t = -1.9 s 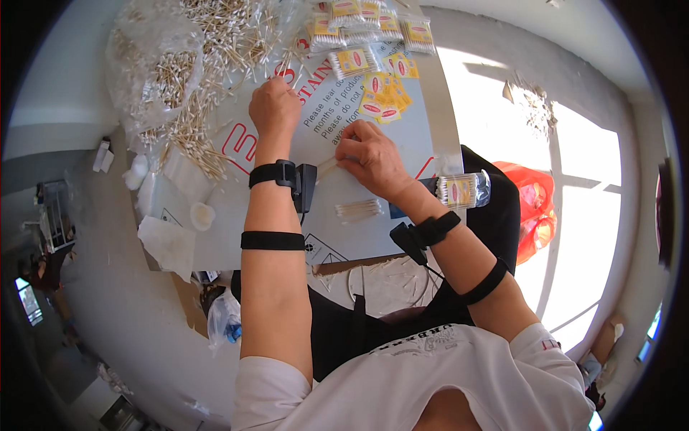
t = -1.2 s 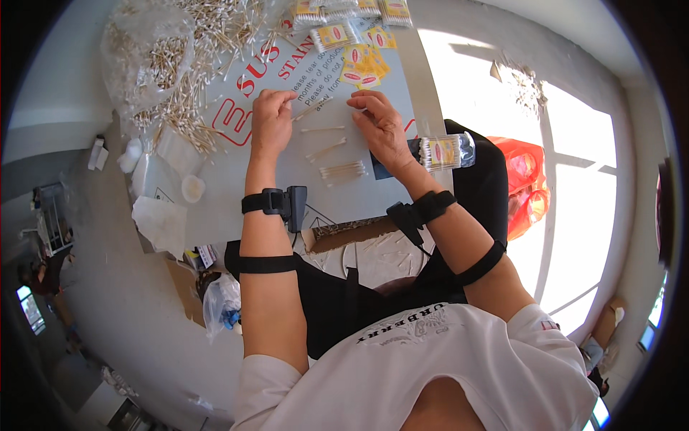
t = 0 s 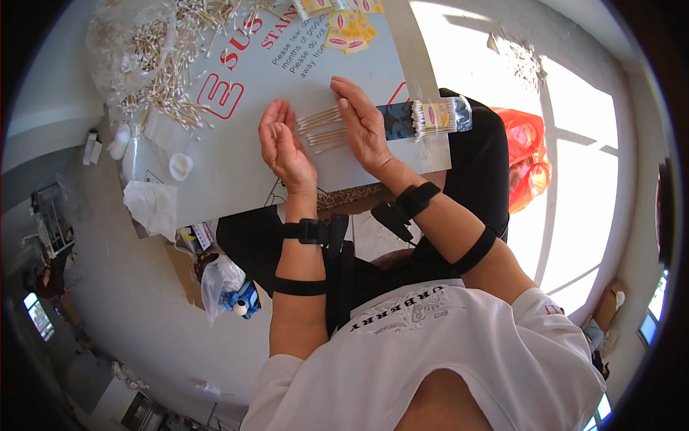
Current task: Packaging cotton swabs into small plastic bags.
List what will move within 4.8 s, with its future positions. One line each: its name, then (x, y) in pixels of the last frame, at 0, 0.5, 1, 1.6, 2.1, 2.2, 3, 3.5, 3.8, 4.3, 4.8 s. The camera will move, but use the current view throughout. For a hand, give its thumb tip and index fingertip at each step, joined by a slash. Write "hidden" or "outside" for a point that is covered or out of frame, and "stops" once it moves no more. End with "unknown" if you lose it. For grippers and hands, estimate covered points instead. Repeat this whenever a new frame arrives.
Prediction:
bunch of wooden cotton swabs: (324, 129) (326, 131) (326, 130) (326, 130) (326, 130) (326, 130) (326, 130) (340, 130) (330, 131) (330, 125) (340, 127)
few loose cotton swabs: hidden hidden (246, 18) (288, 80) (295, 83) (295, 83) (307, 81) (329, 106) (318, 106) hidden hidden
left hand: (280, 118)/(279, 99) (267, 101)/(259, 88) (254, 28)/(238, 35) (278, 101)/(272, 101) (276, 96)/(273, 90) (274, 80)/(273, 66) (300, 93)/(293, 89) (353, 146)/(324, 103) (302, 114)/(280, 89) (294, 114)/(287, 93) (351, 146)/(308, 108)
right hand: (339, 100)/(332, 84) (336, 113)/(335, 100) (340, 104)/(341, 101) (333, 88)/(335, 75) (313, 84)/(314, 81) (344, 136)/(347, 133) (364, 196)/(374, 191) (377, 124)/(373, 114) (356, 102)/(349, 83) (349, 97)/(344, 77) (379, 99)/(367, 85)

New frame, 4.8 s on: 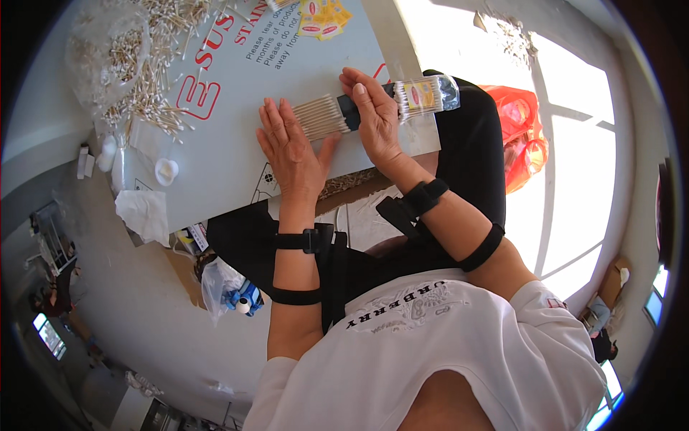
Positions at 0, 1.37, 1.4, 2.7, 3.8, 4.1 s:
left hand: (334, 134)/(286, 100) (344, 145)/(308, 104) (344, 145)/(308, 104) unknown
right hand: (358, 84)/(345, 71) (347, 126)/(348, 121) (347, 125)/(347, 120) (341, 115)/(339, 109) (337, 139)/(323, 111) (338, 136)/(324, 109)

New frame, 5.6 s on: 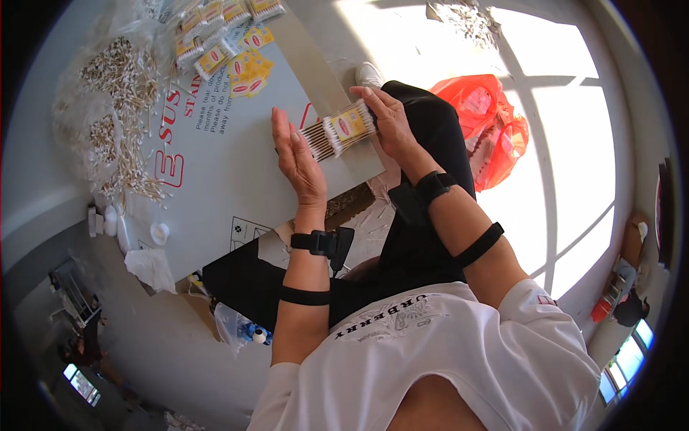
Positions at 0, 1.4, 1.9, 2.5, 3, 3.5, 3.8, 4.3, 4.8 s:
small clear bag of cotton swabs with yellow label: (351, 125) (353, 124) (351, 122) (351, 124) (353, 122) (354, 124) (356, 122) (370, 113) (354, 119)
left hand: (293, 132)/(276, 109) (312, 126)/(300, 98) (308, 125)/(298, 99) (320, 122)/(307, 94) (326, 121)/(310, 91) (333, 137)/(309, 110) (340, 127)/(313, 101) (343, 134)/(314, 108) (346, 133)/(319, 105)
right hand: (364, 89)/(351, 91) (385, 88)/(365, 91) (366, 110)/(362, 83) (359, 143)/(341, 114) (358, 142)/(341, 118) (359, 148)/(342, 112) (355, 144)/(340, 116) (376, 84)/(376, 69) (349, 100)/(357, 105)

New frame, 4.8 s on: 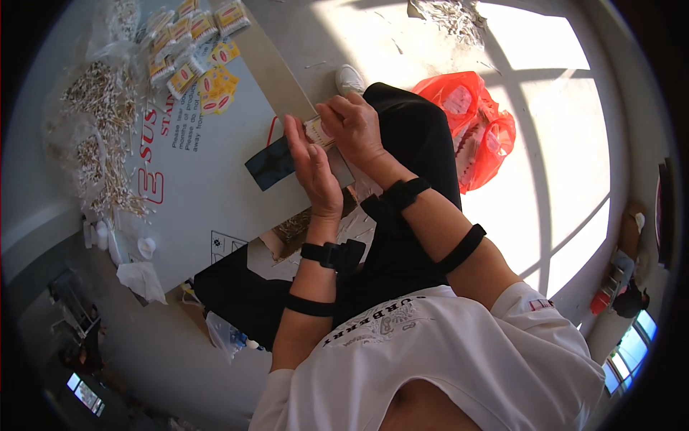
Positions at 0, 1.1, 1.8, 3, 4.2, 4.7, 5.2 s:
small clear bag of cotton swabs with yellow label: (320, 130) (322, 133) (326, 134) (326, 133) (340, 121) (331, 126) (332, 127)
left hand: (310, 146)/(288, 117) (307, 151)/(285, 124) (325, 155)/(288, 128) (343, 168)/(309, 137) (351, 162)/(307, 124) (354, 159)/(317, 119) (346, 158)/(304, 121)
right hand: (318, 109)/(328, 114) (334, 145)/(315, 122) (335, 150)/(313, 121) (339, 151)/(313, 120) (370, 79)/(358, 76) (327, 102)/(340, 107) (334, 92)/(344, 107)

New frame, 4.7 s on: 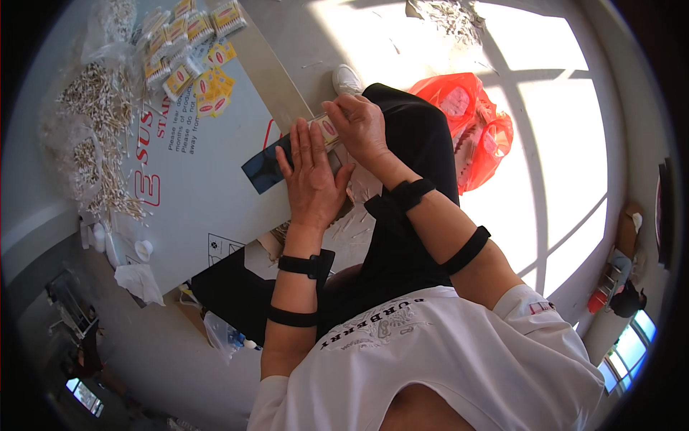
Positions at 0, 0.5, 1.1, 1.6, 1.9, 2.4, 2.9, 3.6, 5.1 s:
small clear bag of cotton swabs with yellow label: (326, 128) (328, 129) (368, 111) (357, 179) (367, 206) (362, 221) (350, 221) (348, 221) (297, 202)
left hand: (350, 162)/(312, 122) (342, 160)/(300, 124) (319, 160)/(296, 126) (345, 191)/(351, 183) (351, 229)/(358, 224) (343, 254)/(347, 248) (348, 246)/(342, 242) (335, 236)/(330, 233) (292, 203)/(287, 205)
right hand: (323, 105)/(335, 110) (330, 95)/(339, 109) (364, 84)/(358, 98) (330, 182)/(331, 182) (317, 204)/(329, 210) (306, 217)/(320, 226) (308, 213)/(323, 226) (301, 205)/(317, 224) (310, 195)/(313, 190)

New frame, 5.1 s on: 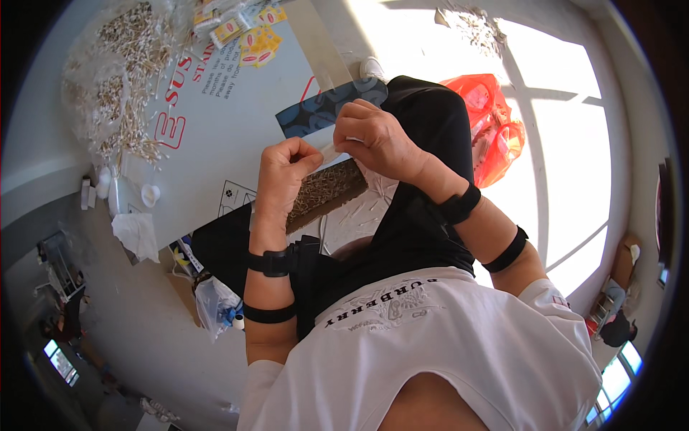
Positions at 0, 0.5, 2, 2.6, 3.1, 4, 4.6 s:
small clear bag of cotton swabs with yellow label: (328, 154) (323, 146) (318, 146) (320, 142) (318, 143) (320, 131) (310, 136)
left hand: (321, 157)/(316, 158) (314, 149)/(305, 151) (310, 153)/(306, 144) (319, 148)/(309, 147) (306, 150)/(303, 146) (309, 141)/(310, 139) (288, 140)/(286, 140)
right hand: (343, 148)/(347, 141) (341, 143)/(348, 138) (334, 149)/(329, 136) (326, 145)/(333, 139) (334, 142)/(339, 135) (326, 138)/(338, 127) (325, 129)/(330, 122)

